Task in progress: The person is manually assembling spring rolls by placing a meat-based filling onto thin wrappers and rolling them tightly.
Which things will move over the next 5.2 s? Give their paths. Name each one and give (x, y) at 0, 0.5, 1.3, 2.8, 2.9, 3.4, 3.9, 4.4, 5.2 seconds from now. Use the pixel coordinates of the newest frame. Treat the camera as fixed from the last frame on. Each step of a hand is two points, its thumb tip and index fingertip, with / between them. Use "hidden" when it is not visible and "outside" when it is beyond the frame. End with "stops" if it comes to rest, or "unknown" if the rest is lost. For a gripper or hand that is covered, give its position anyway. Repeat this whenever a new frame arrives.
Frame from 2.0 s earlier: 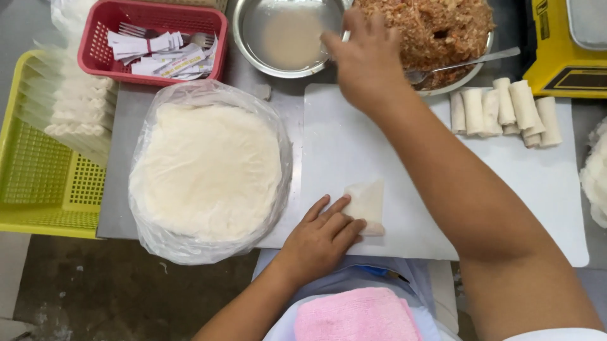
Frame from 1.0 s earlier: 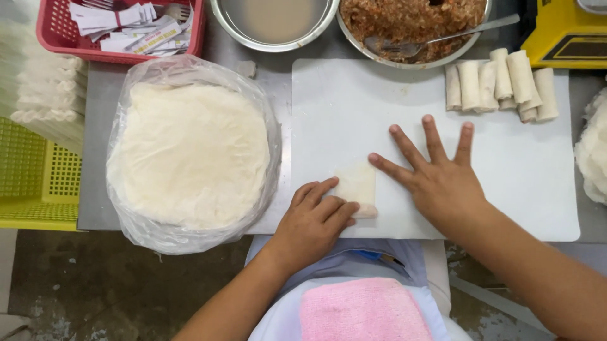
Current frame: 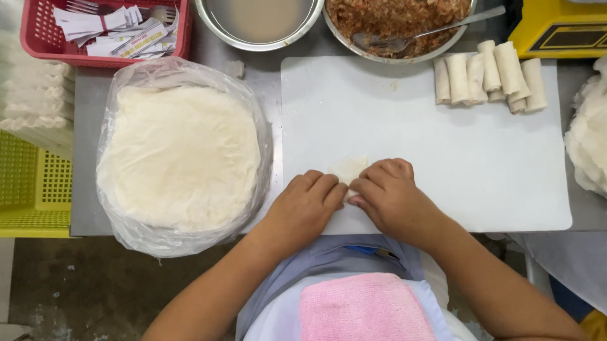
thin spring roll wrapper: (180, 157) (180, 157) (180, 157) (116, 151) (139, 149) (156, 155) (152, 139) (298, 165) (348, 181)
left hand: (343, 201)/(339, 193) (338, 173)/(337, 172) (345, 192)/(347, 174) (64, 146)/(86, 140) (100, 145)/(117, 140) (148, 114)/(151, 124) (54, 131)/(79, 117) (275, 141)/(297, 141) (312, 217)/(329, 214)
right hand: (353, 201)/(353, 190) (360, 168)/(364, 173) (359, 195)/(359, 178) (259, 207)/(243, 192) (232, 204)/(208, 192) (192, 176)/(174, 177) (221, 147)/(211, 89) (329, 170)/(336, 106) (400, 225)/(387, 215)

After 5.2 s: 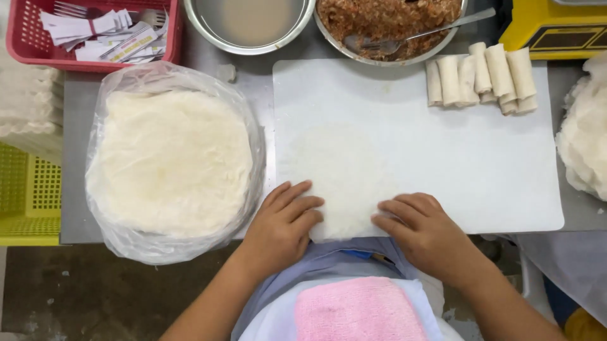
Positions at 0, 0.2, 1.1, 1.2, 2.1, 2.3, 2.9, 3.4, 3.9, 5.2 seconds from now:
thin spring roll wrapper: (340, 182) (341, 181) (338, 172) (338, 172) (338, 172) (338, 172) (333, 168) (341, 156) (334, 162) (344, 151)
metal fork: (430, 32) (430, 32) (395, 16) (383, 14) (401, 193) (378, 208) (396, 194) (413, 36) stops
portion of meat filling: hidden hidden hidden hidden (338, 202) (337, 200) (338, 202) (337, 180) (339, 190) hidden
left hand: (303, 219)/(320, 216) (332, 218)/(341, 210) (339, 243)/(340, 219) (337, 239)/(335, 226) (322, 227)/(325, 226) (323, 225)/(326, 228) (325, 232)/(326, 234) (320, 169)/(319, 151) (318, 195)/(320, 189) (322, 189)/(330, 182)
right hand: (392, 225)/(379, 215) (443, 141)/(418, 126) (423, 34)/(429, 36) (402, 29)/(406, 39) (439, 204)/(425, 192) (426, 217)/(410, 204) (437, 203)/(424, 189) (389, 115)/(379, 108) (351, 185)/(356, 187) (370, 183)/(356, 168)

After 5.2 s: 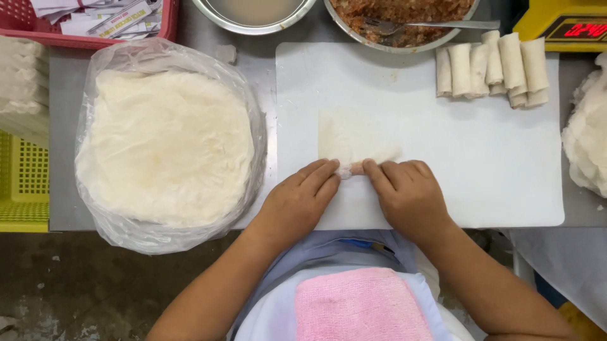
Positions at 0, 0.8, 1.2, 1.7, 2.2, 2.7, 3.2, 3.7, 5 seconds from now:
thin spring roll wrapper: (353, 144) (346, 137) (343, 155) (341, 179) (343, 176) (341, 174) (340, 178) (338, 166) (341, 173)
left hand: (329, 184)/(338, 176) (338, 153)/(338, 149) (335, 172)/(338, 163) (333, 194)/(338, 183) (337, 196)/(340, 182) (335, 196)/(339, 183) (335, 199)/(338, 185) (333, 169)/(329, 166) (328, 163)/(328, 162)
right hand: (378, 179)/(364, 162) (360, 152)/(361, 144) (360, 97)/(337, 81) (322, 110)/(271, 82) (377, 156)/(324, 145) (398, 172)/(348, 151) (405, 189)/(361, 171) (342, 178)/(343, 170) (355, 180)/(351, 164)

